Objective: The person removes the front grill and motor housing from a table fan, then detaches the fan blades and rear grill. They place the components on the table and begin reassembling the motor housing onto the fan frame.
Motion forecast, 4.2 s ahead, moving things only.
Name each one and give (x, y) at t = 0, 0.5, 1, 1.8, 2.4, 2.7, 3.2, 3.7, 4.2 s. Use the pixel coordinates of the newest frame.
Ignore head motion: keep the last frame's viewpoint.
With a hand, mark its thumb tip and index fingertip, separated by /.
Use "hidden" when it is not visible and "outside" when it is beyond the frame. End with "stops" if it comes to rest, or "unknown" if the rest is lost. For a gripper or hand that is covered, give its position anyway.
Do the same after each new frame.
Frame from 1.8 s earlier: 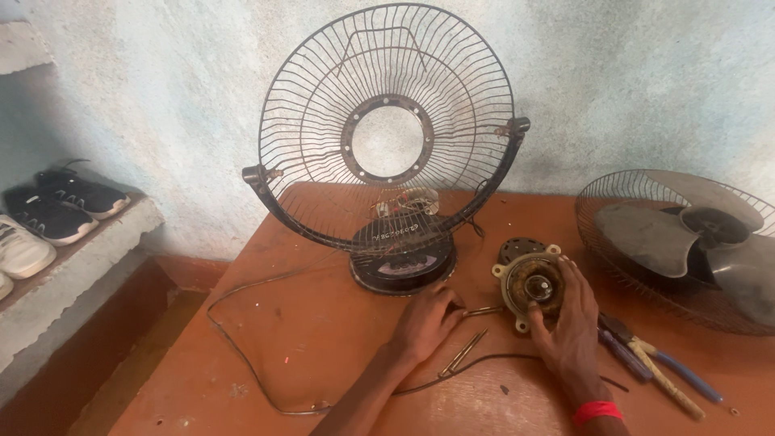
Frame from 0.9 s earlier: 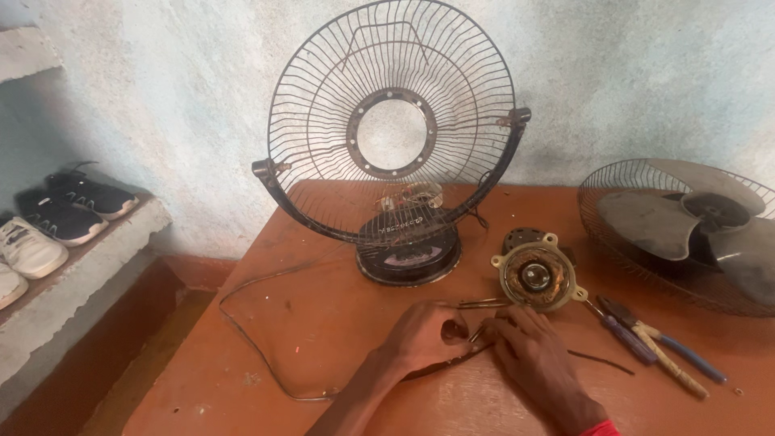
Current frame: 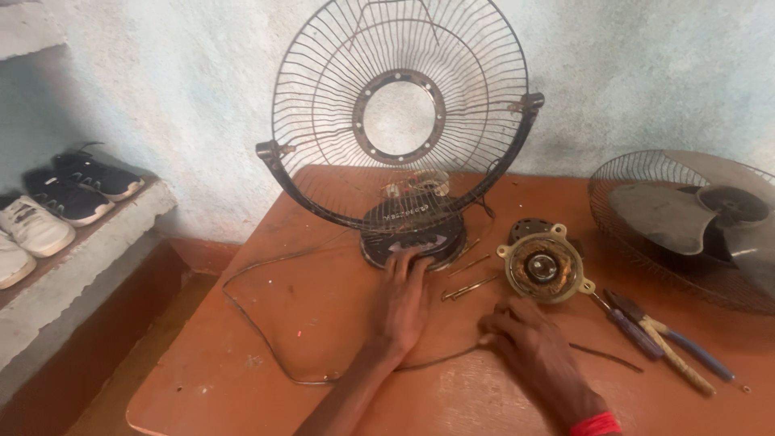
grey three-blade fan propeller: (731, 208) (731, 208) (731, 208) (731, 208) (731, 208) (731, 208) (743, 203) (706, 130) (558, 212)
left hand: (422, 288)/(428, 258) (409, 264)/(412, 241) (403, 261)/(398, 240) (430, 292)/(415, 254) (565, 222)/(551, 214) (622, 230)/(612, 241) (646, 226)/(639, 224) (585, 183)/(566, 163) (394, 149)/(464, 171)
right hand: (483, 341)/(487, 328) (463, 319)/(457, 302) (461, 305)/(460, 280) (460, 295)/(458, 279) (649, 230)/(653, 207) outside outside outside (683, 263)/(688, 252)

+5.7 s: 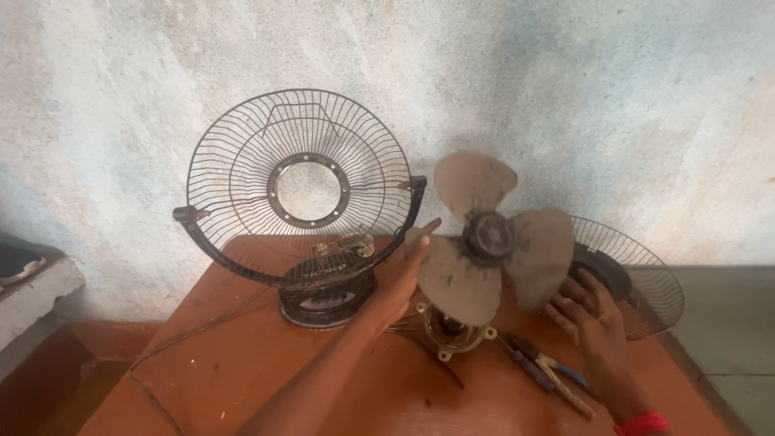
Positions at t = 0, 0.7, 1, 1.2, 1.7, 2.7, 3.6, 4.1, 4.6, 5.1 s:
grey three-blade fan propeller: (488, 236) (464, 194) (466, 204) (466, 215) (455, 216) (457, 214) (463, 219) stops
round wire front grill: (599, 279) (599, 279) (599, 279) (599, 279) (599, 279) (599, 279) (599, 279) (599, 279) (569, 281) (594, 265)
black plastic motor cover: (598, 276) (598, 276) (598, 276) (598, 276) (573, 269) (537, 233) (448, 254) (444, 252) (448, 245) (441, 243)
left hand: (426, 235)/(438, 222) (437, 206)/(437, 194) (436, 215)/(438, 207) (434, 225)/(436, 218) (416, 235)/(402, 241) (430, 240)/(418, 245) (425, 247)/(416, 253) (427, 254)/(417, 260) (459, 242)/(435, 235) (472, 254)/(453, 243)
right hand: (568, 297)/(579, 271) (572, 316)/(555, 304) (564, 318)/(548, 305) (566, 318)/(552, 303) (571, 313)/(576, 288) (550, 268)/(549, 256) (476, 266)/(472, 243) (530, 309)/(529, 289) (547, 327)/(533, 305) (569, 316)/(555, 294)

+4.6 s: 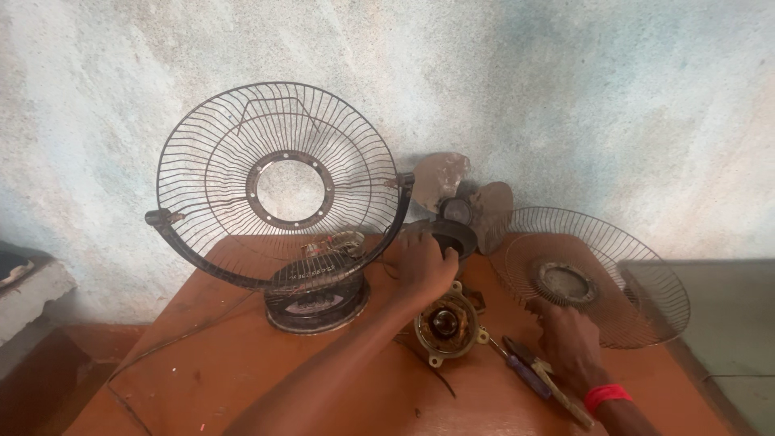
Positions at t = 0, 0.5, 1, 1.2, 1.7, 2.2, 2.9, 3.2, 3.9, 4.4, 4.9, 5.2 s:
round wire front grill: (568, 281) (596, 265) (551, 225) (519, 228) (375, 311) (295, 338) (294, 407) (302, 419) (317, 414) (326, 410) (331, 404) (332, 403)
black plastic motor cover: (441, 246) (434, 244) (431, 260) stops
left hand: (453, 242)/(427, 234) (466, 254)/(447, 242) (454, 202)/(451, 210) (430, 233)/(421, 212) (285, 326)/(293, 300) (203, 369)/(208, 338) (199, 430)/(211, 400) outside/(223, 407) outside/(231, 406) (220, 426)/(234, 411) (210, 403)/(244, 404) (209, 394)/(237, 406)
right hand: (546, 329)/(532, 306) (568, 317)/(554, 294) (536, 316)/(512, 290) (507, 343)/(484, 306) outside/(374, 389) (452, 315)/(473, 258) (429, 392)/(439, 326) (430, 404)/(443, 342) (432, 401)/(451, 343) (444, 391)/(456, 352) (460, 392)/(446, 365) (458, 394)/(445, 361)

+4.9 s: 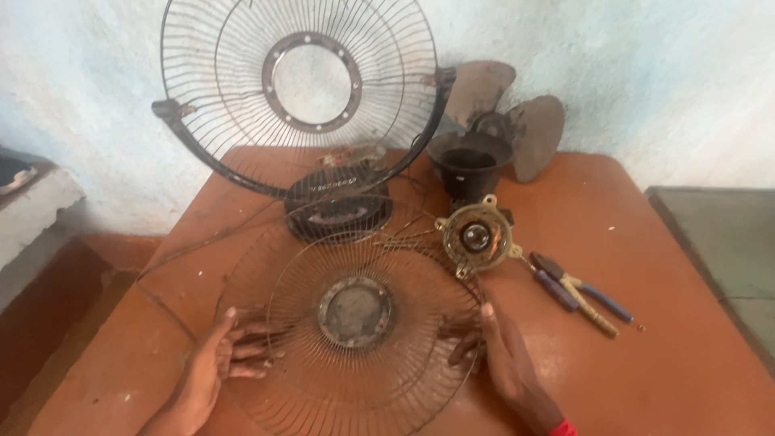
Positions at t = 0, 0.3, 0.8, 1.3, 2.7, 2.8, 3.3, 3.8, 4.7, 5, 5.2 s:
round wire front grill: (355, 312) (354, 313) (358, 313) (348, 318) (357, 319) (358, 318) (353, 318) (356, 322) (368, 222) (369, 176) (363, 160)
left hand: (228, 311)/(262, 314) (225, 303)/(254, 317) (238, 310)/(262, 316) (228, 283)/(209, 264) (357, 363)/(345, 271) (358, 362)/(346, 270) (323, 299)/(309, 246) (245, 283)/(250, 244) (166, 195)/(169, 166) (222, 175)/(175, 101) (284, 173)/(178, 80)
right hand: (488, 304)/(469, 281) (486, 306)/(469, 277) (489, 300)/(470, 288) (473, 297)/(478, 267) (388, 337)/(376, 286) (387, 336)/(375, 285) (423, 307)/(419, 265) (472, 285)/(468, 258) (493, 230)/(487, 214) (499, 206)/(491, 193) (506, 184)/(496, 174)

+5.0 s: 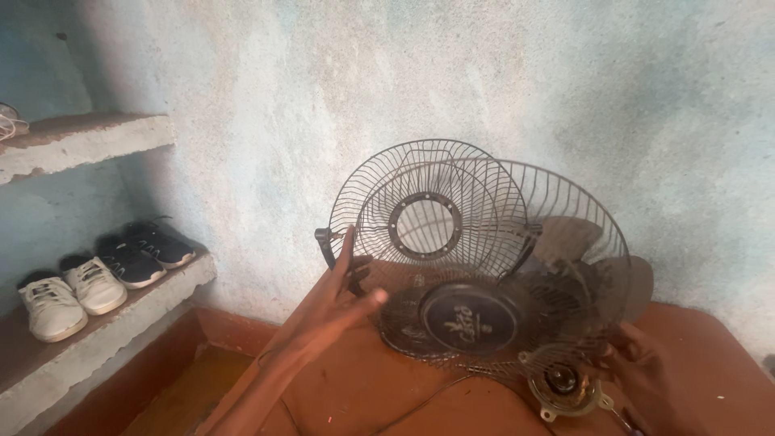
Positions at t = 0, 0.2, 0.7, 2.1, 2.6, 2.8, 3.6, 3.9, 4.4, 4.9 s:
round wire front grill: (472, 303) (468, 288) (511, 256) outside (716, 355) (699, 364) (689, 385) (689, 387) (698, 387) (698, 387)
left hand: (382, 295)/(347, 233) (417, 296)/(351, 219) (454, 256)/(371, 208) (626, 268)/(586, 205) (616, 303)/(602, 279) (602, 324)/(595, 291) (596, 338)/(587, 307) (588, 334)/(574, 338) (560, 346)/(566, 327) (509, 320)/(508, 293)
right hand: (589, 348)/(580, 333) (597, 329)/(585, 315) (641, 316)/(633, 298) outside outside outside outside outside (730, 383)/(770, 355) (608, 357)/(626, 308)

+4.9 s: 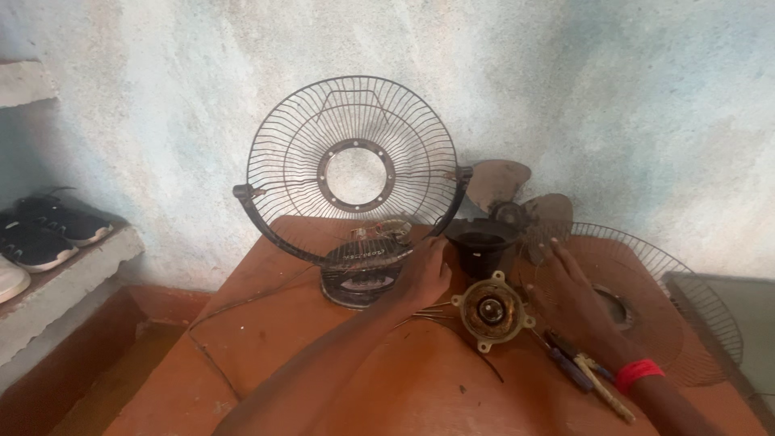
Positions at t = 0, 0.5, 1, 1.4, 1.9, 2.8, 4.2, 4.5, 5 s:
round metal motor housing: (490, 310) (490, 310) (490, 310) (490, 310) (490, 310) (490, 310) (461, 288) (456, 315) (451, 333)
left hand: (445, 265)/(444, 240) (428, 286)/(430, 257) (410, 297)/(409, 256) (382, 303)/(378, 258) (373, 299)/(381, 255) (374, 312)/(382, 257) (421, 281)/(431, 278) (421, 310)/(431, 309) (413, 317)/(425, 325)
right hand: (530, 290)/(547, 244) (474, 314)/(487, 261) (476, 326)/(483, 266) (475, 327)/(482, 267) (477, 325)/(485, 266) (481, 339)/(490, 262) (439, 305)/(479, 245) (441, 315)/(467, 290) (434, 348)/(456, 303)

